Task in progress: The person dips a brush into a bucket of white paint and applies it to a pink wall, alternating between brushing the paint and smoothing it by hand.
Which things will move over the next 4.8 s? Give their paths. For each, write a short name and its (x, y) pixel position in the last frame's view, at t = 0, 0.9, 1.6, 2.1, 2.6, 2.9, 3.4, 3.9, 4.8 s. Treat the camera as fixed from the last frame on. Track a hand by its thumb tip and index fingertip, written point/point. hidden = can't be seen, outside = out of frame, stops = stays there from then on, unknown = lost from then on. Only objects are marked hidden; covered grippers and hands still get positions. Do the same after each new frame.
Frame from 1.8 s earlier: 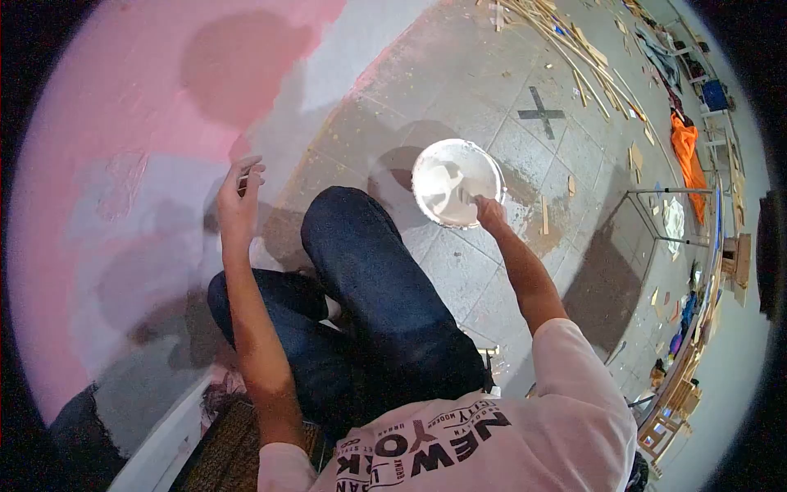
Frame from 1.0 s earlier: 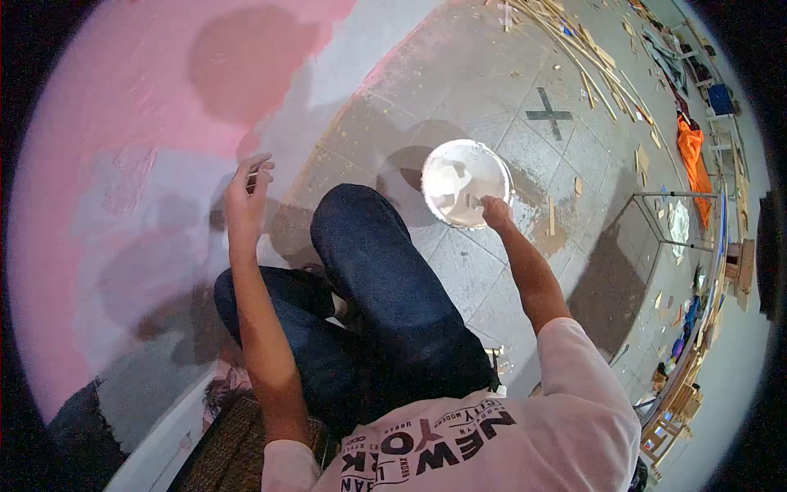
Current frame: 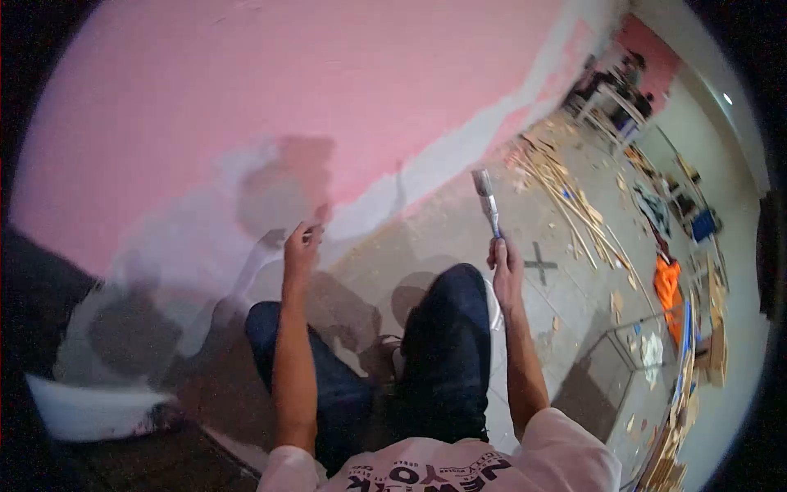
paintbrush with blue handle: (489, 207) (309, 156) (328, 213) (317, 162) (328, 220) (334, 227) (311, 185) (313, 206) (317, 207)
left hand: (319, 229)/(320, 226) (260, 234)/(262, 230) (262, 228)/(263, 224) (261, 230)/(262, 228) (260, 228)/(263, 224) (263, 225)/(265, 223) (262, 227)/(263, 224) (262, 223)/(263, 219) (267, 219)/(268, 215)
right hand: (499, 241)/(492, 227) (328, 181)/(321, 161) (341, 223)/(331, 210) (333, 192)/(324, 169) (336, 232)/(330, 221) (345, 234)/(338, 223) (326, 208)/(319, 191) (325, 208)/(324, 208) (326, 210)/(323, 205)

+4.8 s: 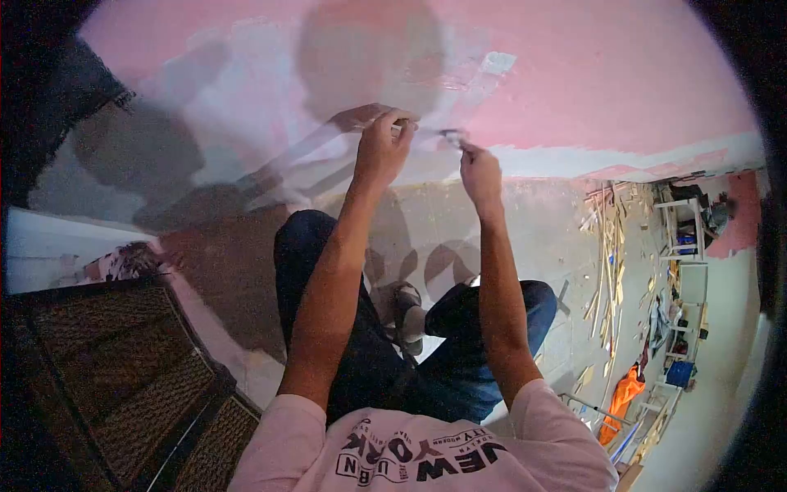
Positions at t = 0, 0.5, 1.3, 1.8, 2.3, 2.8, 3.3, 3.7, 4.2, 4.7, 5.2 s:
paintbrush with blue handle: (456, 140) (493, 95) (473, 120) (442, 166) (444, 157) (440, 168) (447, 160) (449, 162) (454, 166) (456, 159) (450, 150)
left hand: (413, 123)/(413, 117) (420, 124)/(423, 122) (422, 125)/(422, 121) (418, 124)/(418, 120) (406, 120)/(408, 117) (402, 121)/(402, 118) (416, 126)/(416, 122) (410, 125)/(412, 122) (440, 125)/(444, 124) (455, 117)/(460, 114) (434, 112)/(434, 106)
right hand: (467, 151)/(463, 143) (501, 126)/(502, 116) (478, 152)/(480, 132) (455, 175)/(451, 167) (449, 168)/(457, 154) (445, 173)/(440, 173) (452, 175)/(447, 175) (453, 183)/(447, 189) (457, 173)/(452, 165) (458, 175)/(454, 166) (452, 162)/(447, 152)

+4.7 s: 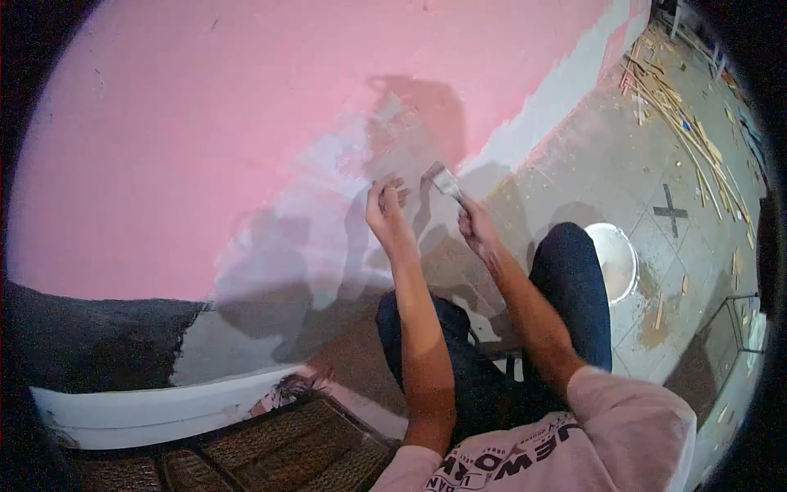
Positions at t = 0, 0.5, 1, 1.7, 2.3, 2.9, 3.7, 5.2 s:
paintbrush with blue handle: (451, 188) (442, 184) (427, 137) (424, 167) (455, 215) (388, 89) (361, 105) (449, 190)
left hand: (389, 186)/(395, 176) (379, 192)/(381, 182) (368, 200)/(373, 191) (366, 200)/(371, 190) (369, 196)/(377, 189) (370, 194)/(377, 188) (362, 198)/(369, 190) (363, 201)/(370, 196)
right hand: (462, 199)/(454, 194) (451, 192)/(443, 186) (449, 174)/(449, 153) (445, 181)/(440, 167) (464, 221)/(460, 210) (431, 130)/(408, 100) (401, 143)/(385, 118) (466, 196)/(455, 187)

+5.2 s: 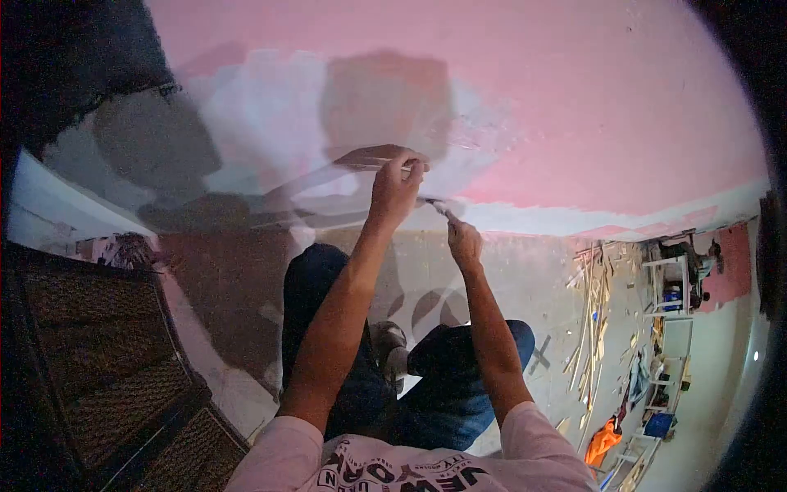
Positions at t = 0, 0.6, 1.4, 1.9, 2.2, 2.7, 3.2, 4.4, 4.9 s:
paintbrush with blue handle: (444, 210) (445, 208) (447, 210) (458, 224) (514, 227) (572, 379) (555, 381) (473, 374) (478, 360)
white paint bucket: (479, 328) (479, 328) (479, 328) (479, 328) (479, 328) (479, 328) (479, 328) (494, 336) (499, 329)
left hand: (421, 162)/(424, 162) (422, 162)/(424, 162) (435, 170)/(437, 169) (442, 169)/(444, 169) (447, 178)/(447, 178) (460, 214)/(463, 210) (481, 236)/(484, 233) (297, 237)/(280, 210) (265, 310)/(248, 276)
right hand: (452, 226)/(450, 213) (442, 237)/(449, 213) (449, 220)/(446, 223) (458, 242)/(456, 251) (514, 252)/(508, 251) (573, 408)/(571, 379) (545, 389)/(539, 390) (480, 364)/(477, 354) (485, 354)/(479, 344)

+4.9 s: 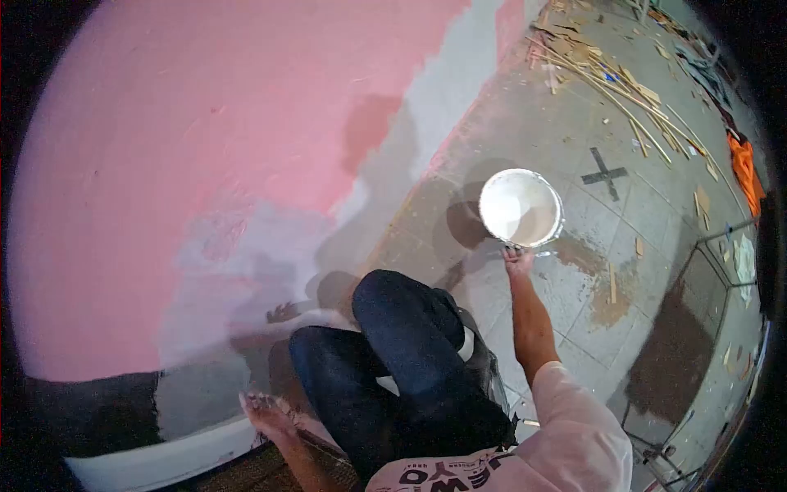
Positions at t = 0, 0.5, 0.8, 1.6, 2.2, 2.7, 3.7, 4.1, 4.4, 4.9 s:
paintbrush with blue handle: (534, 255) (556, 369) (574, 393) (512, 98) (548, 182) (584, 193) (544, 179) (529, 187) (515, 187) (509, 199)
left hand: (245, 401)/(240, 390) (238, 396)/(235, 381) (239, 418)/(238, 408) (235, 479)/(230, 463) (389, 421)/(393, 402) (550, 394)/(577, 376) (523, 139)/(528, 137) (454, 117)/(463, 116) (436, 117)/(445, 115) (431, 120)/(441, 116)
right hand: (530, 244)/(520, 240) (548, 367)/(538, 371) (565, 383)/(558, 389) (469, 106)/(473, 111) (536, 184)/(536, 192) (583, 197)/(576, 197) (560, 185)/(551, 192) (539, 181)/(541, 188) (515, 175)/(524, 185) (507, 189)/(515, 199)

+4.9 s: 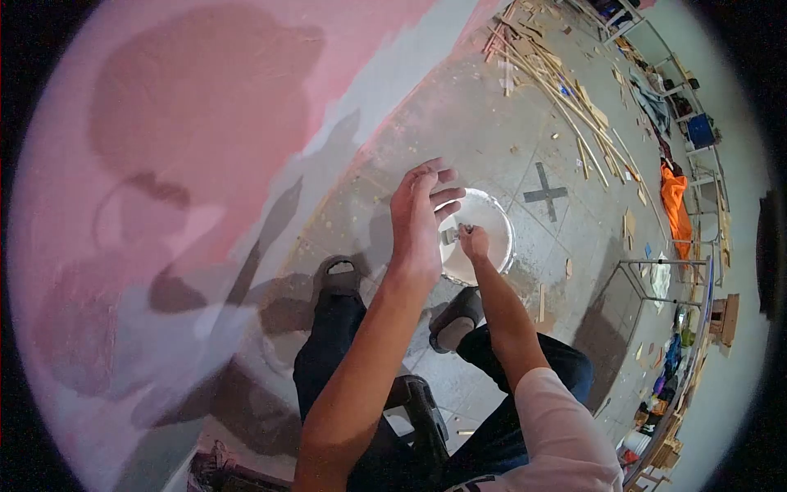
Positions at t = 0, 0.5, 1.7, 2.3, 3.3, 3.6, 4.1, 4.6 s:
paintbrush with blue handle: (457, 234) (460, 229) (483, 261) (485, 266) (466, 231) (461, 231) (459, 229) (477, 234)
left hand: (430, 175)/(439, 162) (421, 173)/(431, 161) (484, 188)/(491, 179) (469, 185)/(475, 178) (455, 176)/(461, 170) (448, 176)/(457, 170) (447, 177)/(457, 170) (438, 174)/(448, 165)
right hand: (458, 223)/(464, 233) (472, 219)/(471, 231) (494, 263)/(497, 263) (498, 274)/(499, 271) (473, 228)/(479, 225) (468, 229)/(472, 226) (463, 228)/(468, 227) (492, 232)/(493, 230)

